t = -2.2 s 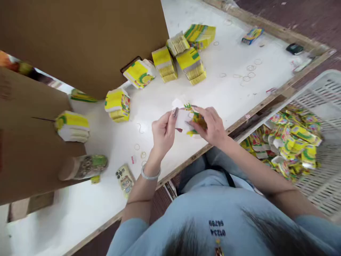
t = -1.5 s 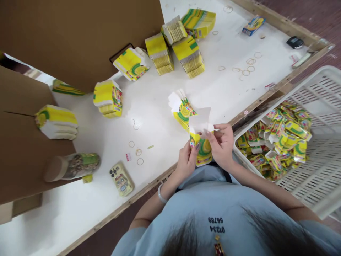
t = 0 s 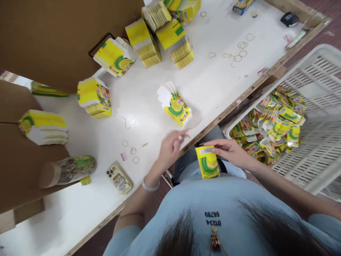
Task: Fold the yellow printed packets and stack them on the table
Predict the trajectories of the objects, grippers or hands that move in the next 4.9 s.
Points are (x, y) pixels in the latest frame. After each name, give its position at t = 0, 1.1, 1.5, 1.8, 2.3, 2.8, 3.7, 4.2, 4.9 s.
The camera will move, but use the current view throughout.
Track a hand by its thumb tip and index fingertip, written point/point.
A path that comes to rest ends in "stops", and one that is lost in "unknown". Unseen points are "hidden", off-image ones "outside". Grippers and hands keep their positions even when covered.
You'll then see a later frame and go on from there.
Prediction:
yellow printed packet: (176, 106) (197, 116) (206, 124) (199, 137) (202, 151) (204, 156) (210, 161) (210, 162) hidden
yellow printed packet: hidden (176, 106) (176, 106) (176, 106) (176, 106) (176, 106) (176, 106) (176, 106) (170, 97)
left hand: (180, 136)/(187, 131) (188, 143)/(173, 107) (202, 149)/(196, 125) (194, 145)/(198, 136) (196, 150)/(204, 147) (195, 155)/(187, 136) (203, 152)/(206, 147) (193, 145)/(194, 129) (156, 82)/(157, 78)
right hand: (212, 148)/(204, 145) (195, 120)/(188, 107) (205, 124)/(192, 122) (201, 128)/(201, 131) (201, 140)/(206, 138) (204, 149)/(201, 142) (209, 160)/(204, 146) (211, 152)/(205, 146) (221, 116)/(233, 94)

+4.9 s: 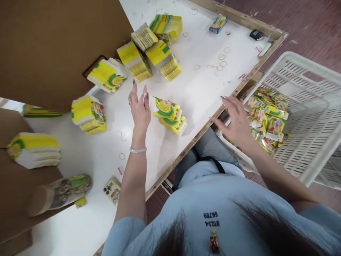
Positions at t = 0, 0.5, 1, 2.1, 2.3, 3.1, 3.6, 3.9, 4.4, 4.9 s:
yellow printed packet: (163, 107) (187, 126) (195, 142) (204, 165) (203, 164) (259, 124) hidden hidden hidden hidden
yellow printed packet: (174, 121) (174, 121) (174, 121) (174, 121) (174, 121) (170, 114) (171, 112) (181, 127) (192, 136) (195, 160)
left hand: (148, 95)/(149, 92) (185, 147)/(171, 118) (192, 148)/(194, 145) (192, 158)/(198, 148) (195, 156)/(197, 148) (162, 107)/(152, 102) (151, 102)/(159, 101) (179, 134)/(173, 116) (193, 144)/(195, 135) (191, 159)/(190, 146)
right hand: (211, 119)/(218, 99) (186, 127)/(179, 116) (198, 129)/(195, 131) (206, 168)/(199, 155) (203, 163)/(196, 149) (250, 120)/(256, 112) (185, 120)/(187, 97) (184, 126)/(178, 115) (199, 126)/(196, 129) (200, 152)/(196, 149)

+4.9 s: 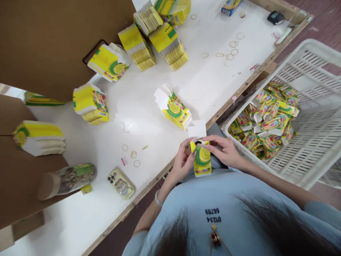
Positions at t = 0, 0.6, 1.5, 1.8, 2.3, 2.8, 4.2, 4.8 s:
yellow printed packet: (201, 155) (204, 161) (283, 111) hidden hidden hidden hidden hidden
yellow printed packet: (174, 108) (174, 108) (174, 107) (169, 101) (191, 121) (202, 129) (207, 156) (209, 160)
left hand: (195, 154)/(194, 140) (196, 152)/(199, 143) (167, 97)/(153, 90) (158, 85)/(154, 87) (178, 120)/(184, 115) (202, 140)/(201, 123) (199, 152)/(199, 139) (204, 151)/(202, 148)
right hand: (205, 146)/(200, 143) (205, 162)/(199, 146) (272, 116)/(281, 105) (242, 111)/(253, 96) (191, 123)/(189, 109) (209, 122)/(201, 118) (211, 143)/(207, 141) (210, 159)/(200, 146)

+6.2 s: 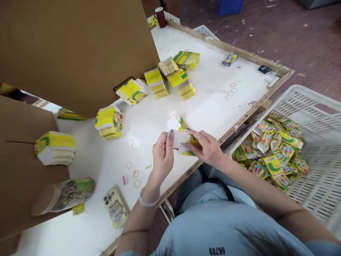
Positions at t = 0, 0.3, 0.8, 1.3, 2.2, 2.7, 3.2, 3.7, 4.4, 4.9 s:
yellow printed packet: (186, 142) (208, 142) (207, 158) (211, 184) (210, 184) (258, 149) hidden hidden hidden hidden
yellow printed packet: (180, 124) (180, 124) (180, 124) (180, 124) (180, 124) (180, 124) (169, 107) (165, 111) (159, 135) (169, 155)
left hand: (172, 136)/(177, 143) (211, 170)/(200, 140) (204, 162)/(209, 159) (205, 177)/(205, 173) (202, 172)/(201, 166) (175, 128)/(162, 120) (162, 115)/(165, 116) (177, 145)/(161, 124) (177, 154)/(173, 138) (172, 161)/(181, 158)
right hand: (188, 144)/(185, 131) (208, 144)/(196, 134) (211, 150)/(208, 145) (214, 170)/(209, 173) (212, 181)/(202, 167) (255, 141)/(250, 137) (173, 128)/(176, 115) (170, 123)/(166, 123) (168, 138)/(168, 136) (173, 149)/(178, 147)

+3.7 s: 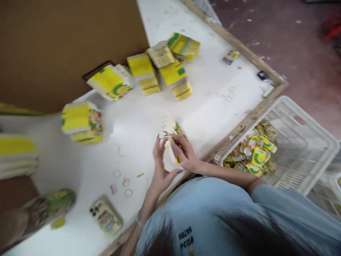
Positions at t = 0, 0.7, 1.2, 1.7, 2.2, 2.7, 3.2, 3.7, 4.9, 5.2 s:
yellow printed packet: (172, 151) (171, 153) (178, 172) (177, 176) (183, 183) (186, 180) (251, 154) hidden hidden hidden
yellow printed packet: (176, 130) (176, 130) (176, 130) (176, 130) (176, 130) (176, 130) (176, 130) (170, 140) (173, 171) (177, 179)
left hand: (177, 169)/(157, 143) (175, 176)/(169, 155) (169, 182)/(177, 173) (169, 183)/(159, 164) (167, 183)/(169, 164) (173, 177)/(171, 169) (172, 136)/(160, 127) (157, 128)/(163, 128) (169, 173)/(171, 160) (172, 181)/(172, 167)
right hand: (169, 146)/(163, 141) (165, 158)/(163, 152) (170, 167)/(173, 160) (175, 172)/(175, 164) (180, 174)/(175, 167) (184, 183)/(174, 169) (238, 143)/(238, 140) (182, 140)/(184, 119) unknown

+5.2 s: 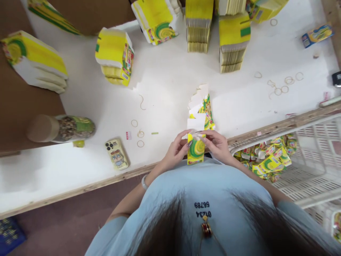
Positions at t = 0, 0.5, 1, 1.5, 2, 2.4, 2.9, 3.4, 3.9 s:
yellow printed packet: (196, 144) (197, 151) (196, 150) (245, 148) (301, 146) stops
yellow printed packet: (204, 109) (204, 109) (204, 109) (200, 112) (205, 107) (214, 114) (199, 140) (196, 149) (194, 152)
left hand: (190, 144)/(191, 133) (190, 139)/(196, 138) (189, 139)/(191, 136) (198, 96)/(192, 95) (193, 99)/(199, 101) (208, 136)/(210, 113) unknown
right hand: (201, 139)/(198, 136) (200, 154)/(195, 138) (197, 148)/(190, 136) (280, 140)/(295, 130) (201, 112)/(204, 98) (217, 116)/(209, 106) (204, 136)/(202, 131) (205, 136)/(199, 141) (195, 149)/(191, 136)

